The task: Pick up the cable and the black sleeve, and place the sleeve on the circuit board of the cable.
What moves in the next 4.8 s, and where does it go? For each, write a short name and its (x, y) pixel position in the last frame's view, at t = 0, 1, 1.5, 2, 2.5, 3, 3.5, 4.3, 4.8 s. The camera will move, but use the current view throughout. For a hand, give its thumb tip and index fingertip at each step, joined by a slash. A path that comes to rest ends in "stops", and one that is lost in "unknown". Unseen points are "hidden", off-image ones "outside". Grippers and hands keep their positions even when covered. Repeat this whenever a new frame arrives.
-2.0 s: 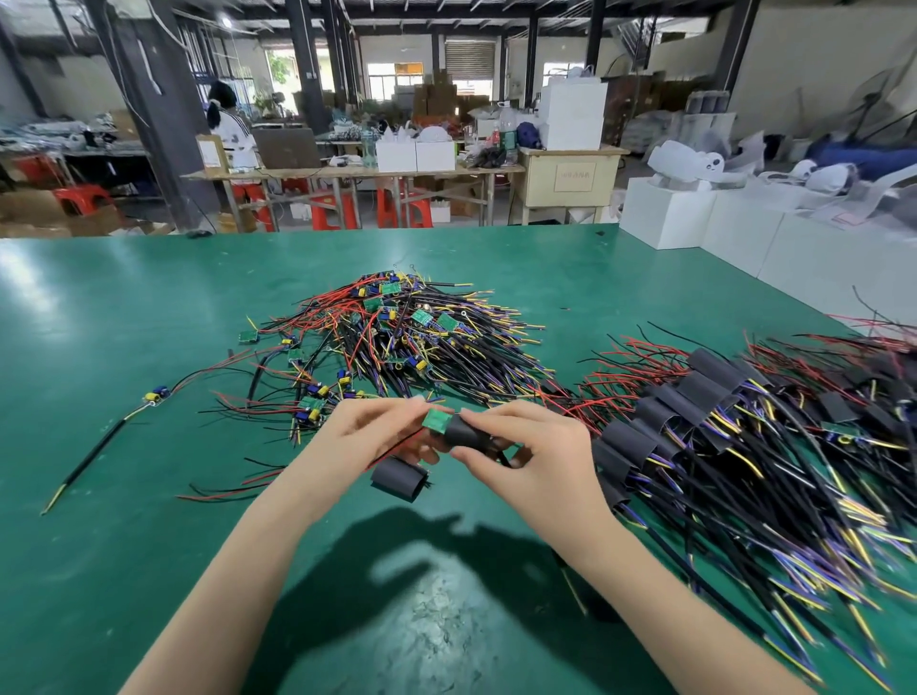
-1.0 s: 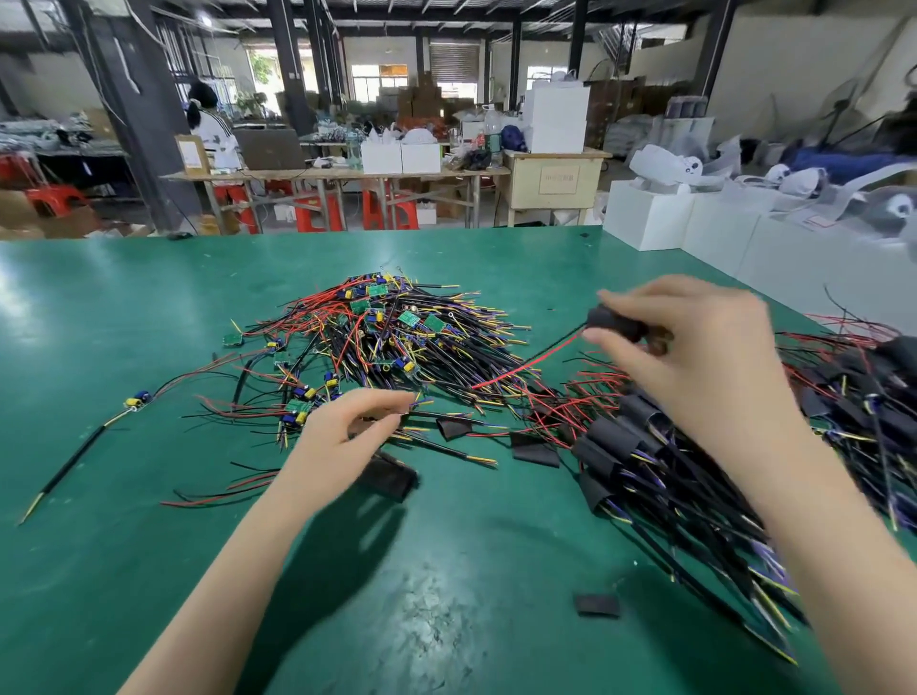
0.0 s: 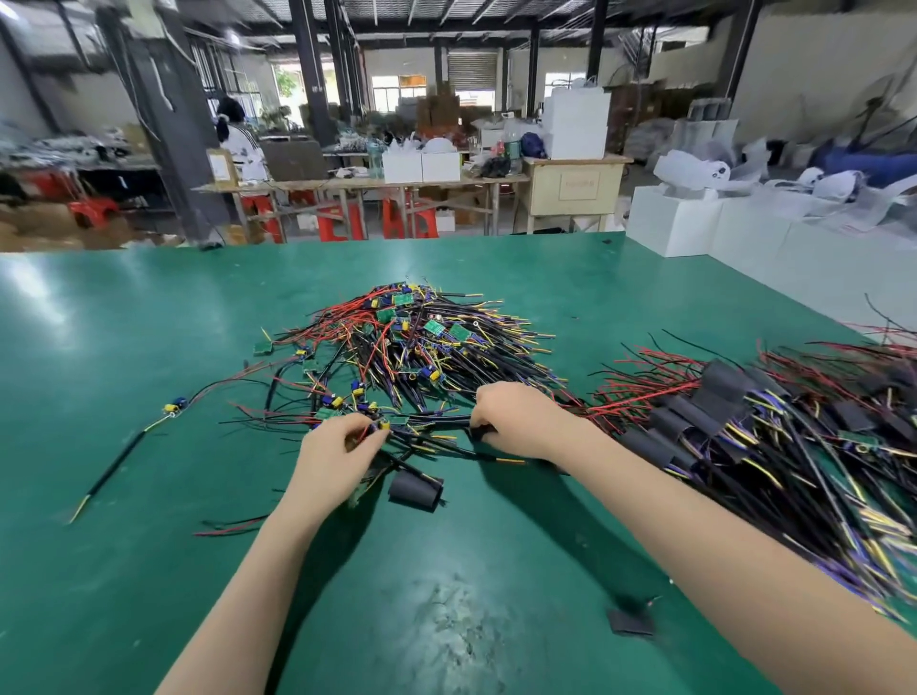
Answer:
black sleeve: (477, 430) (472, 444) (518, 358) (557, 394) (572, 396) (577, 401) (546, 436) (519, 448) (497, 455)
cable with circuit board: (378, 427) (378, 460) (366, 416) (395, 444) (375, 377) (422, 422) (434, 452) (437, 462) (459, 457)
left hand: (384, 429)/(376, 441) (400, 468)/(394, 468) (386, 412)/(392, 418) (413, 448)/(414, 443) (381, 384)/(390, 383) (413, 428)/(430, 428) (432, 457)/(446, 466) (437, 490)/(443, 456) (456, 463)/(457, 450)
right hand: (488, 430)/(474, 425) (475, 450)/(465, 433) (521, 373)/(516, 352) (556, 409)/(554, 367) (568, 410)/(573, 363) (583, 417)/(574, 357) (552, 449)/(532, 392) (522, 456)/(508, 411) (501, 467)/(489, 415)

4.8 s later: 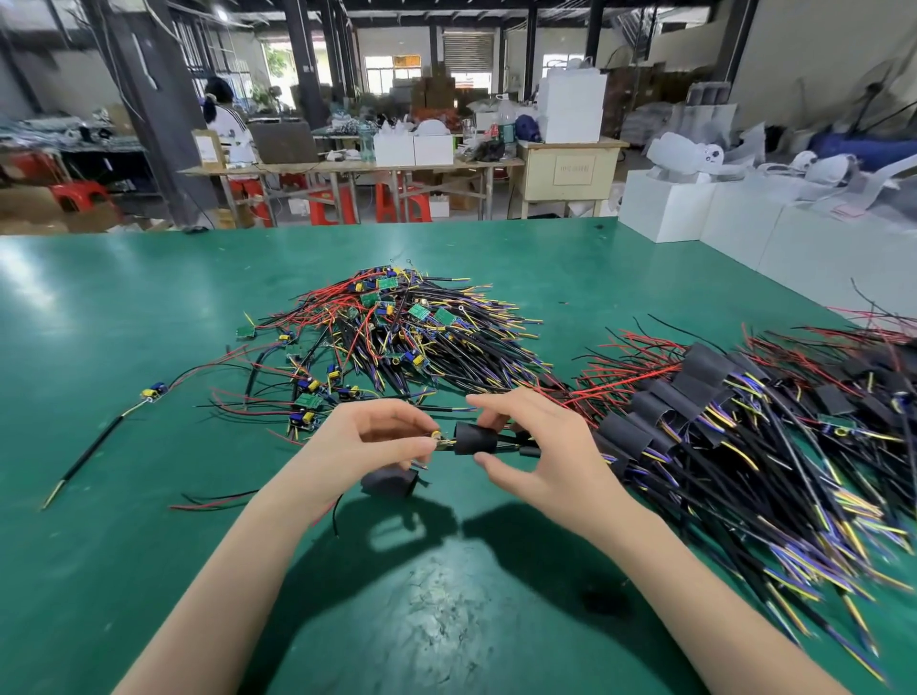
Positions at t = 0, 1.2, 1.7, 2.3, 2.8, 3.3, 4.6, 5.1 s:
black sleeve: (474, 438) (457, 425) (438, 421) (666, 403) hidden hidden hidden hidden
cable with circuit board: (433, 440) (426, 422) (421, 418) (646, 400) hidden hidden hidden hidden
black sleeve: hidden hidden hidden hidden hidden hidden (536, 397) (520, 408)
cable with circuit board: (390, 436) (390, 436) (390, 436) (390, 436) (390, 436) (386, 431) (347, 375) (366, 388)
left hand: (433, 447)/(435, 434) (423, 432)/(435, 399) (425, 430)/(413, 407) (381, 395)/(388, 394) (351, 421)/(359, 406) (375, 417)/(379, 415) (353, 384)/(366, 367) (374, 397)/(384, 382)
right hand: (479, 451)/(467, 398) (462, 434)/(456, 398) (439, 426)/(423, 402) (663, 412)/(659, 388) (545, 349)/(550, 351) (546, 355)/(568, 345) (539, 413)/(531, 386) (516, 424)/(521, 397)

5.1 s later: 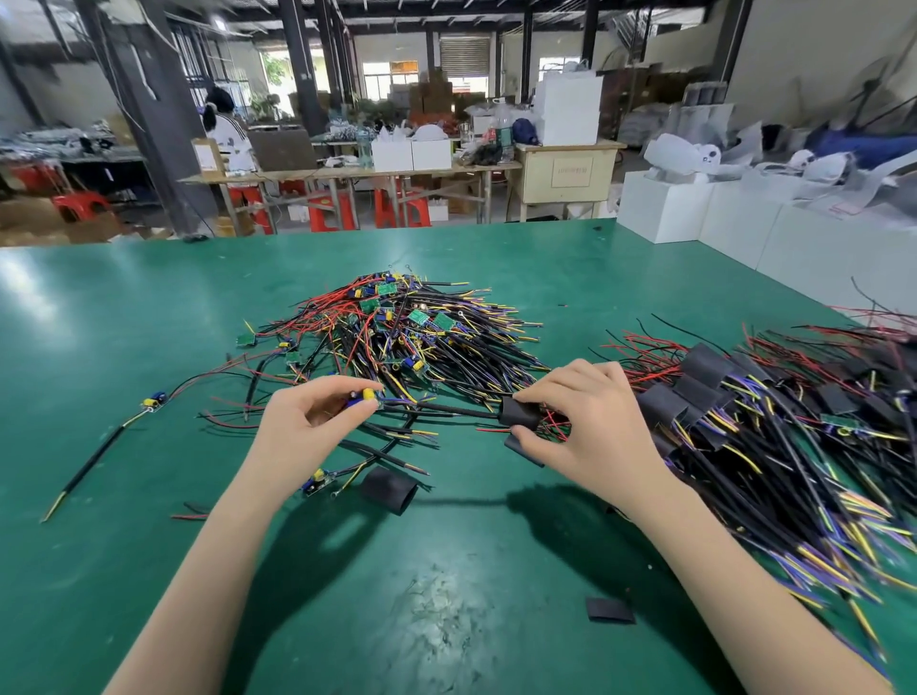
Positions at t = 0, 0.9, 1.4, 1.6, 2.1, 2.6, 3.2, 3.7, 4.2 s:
black sleeve: (520, 413) (472, 432) (472, 433) (471, 432) (469, 433) (471, 423) (443, 405) (517, 390) hidden
cable with circuit board: (365, 397) (437, 424) (436, 425) (435, 422) (435, 426) (437, 421) (417, 404) (488, 390) hidden
left hand: (374, 404)/(384, 390) (441, 438)/(438, 425) (441, 440)/(442, 421) (439, 436)/(443, 418) (440, 443)/(444, 426) (434, 440)/(440, 413) (422, 425)/(417, 406) (421, 403)/(433, 387) (333, 442)/(346, 410)
right hand: (516, 429)/(521, 403) (473, 446)/(468, 414) (471, 448)/(469, 419) (469, 449)/(464, 409) (473, 447)/(459, 412) (475, 433)/(464, 398) (440, 412)/(426, 380) (502, 400)/(491, 383) (588, 379)/(583, 363)

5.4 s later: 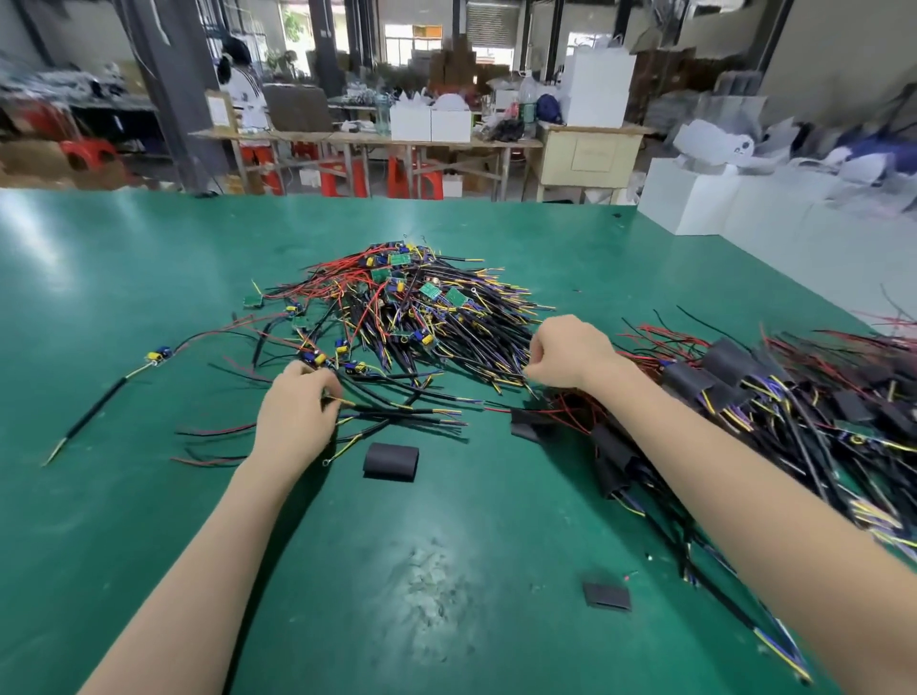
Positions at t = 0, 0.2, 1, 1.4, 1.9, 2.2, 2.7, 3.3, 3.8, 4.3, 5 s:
black sleeve: hidden hidden (552, 388) (541, 358) (522, 345) (488, 352) (494, 358) (497, 353) (507, 332) (492, 340) (448, 389)
cable with circuit board: (311, 357) (308, 352) (266, 347) (300, 355) (317, 357) (317, 359) (321, 363) (324, 366) (345, 368) (358, 378) (402, 395)
left hand: (334, 396)/(336, 393) (309, 370)/(313, 368) (276, 337)/(282, 337) (313, 347)/(318, 350) (327, 357)/(330, 361) (327, 359)/(333, 361) (328, 360)/(332, 367) (332, 364)/(339, 376) (345, 363)/(350, 373) (360, 377)/(363, 391) (405, 413)/(406, 394)
right hand: (533, 367)/(537, 369) (537, 351)/(541, 347) (548, 380)/(555, 372) (544, 350)/(538, 344) (521, 363)/(518, 359) (511, 344)/(503, 340) (510, 350)/(474, 350) (505, 360)/(479, 344) (506, 342)/(504, 328) (497, 348)/(498, 339) (455, 401)/(445, 378)

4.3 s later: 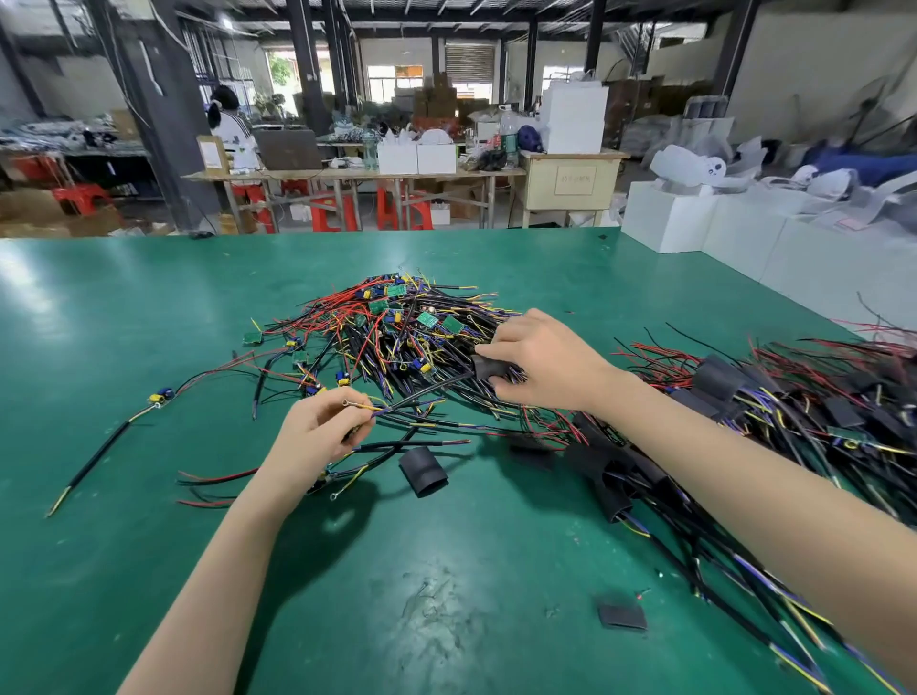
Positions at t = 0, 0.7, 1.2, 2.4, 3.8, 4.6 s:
black sleeve: (491, 367) (452, 417) (444, 422) (445, 431) (450, 435) (609, 457)
cable with circuit board: (362, 411) (406, 426) (417, 419) (421, 434) (433, 434) (588, 447)
left hand: (365, 411)/(369, 424) (411, 443)/(411, 425) (415, 437)/(410, 431) (421, 451)/(419, 430) (433, 446)/(439, 427) (376, 398)/(386, 378)
right hand: (497, 374)/(498, 365) (460, 429)/(449, 407) (451, 434)/(435, 409) (441, 446)/(436, 413) (465, 433)/(449, 415) (628, 455)/(629, 457)

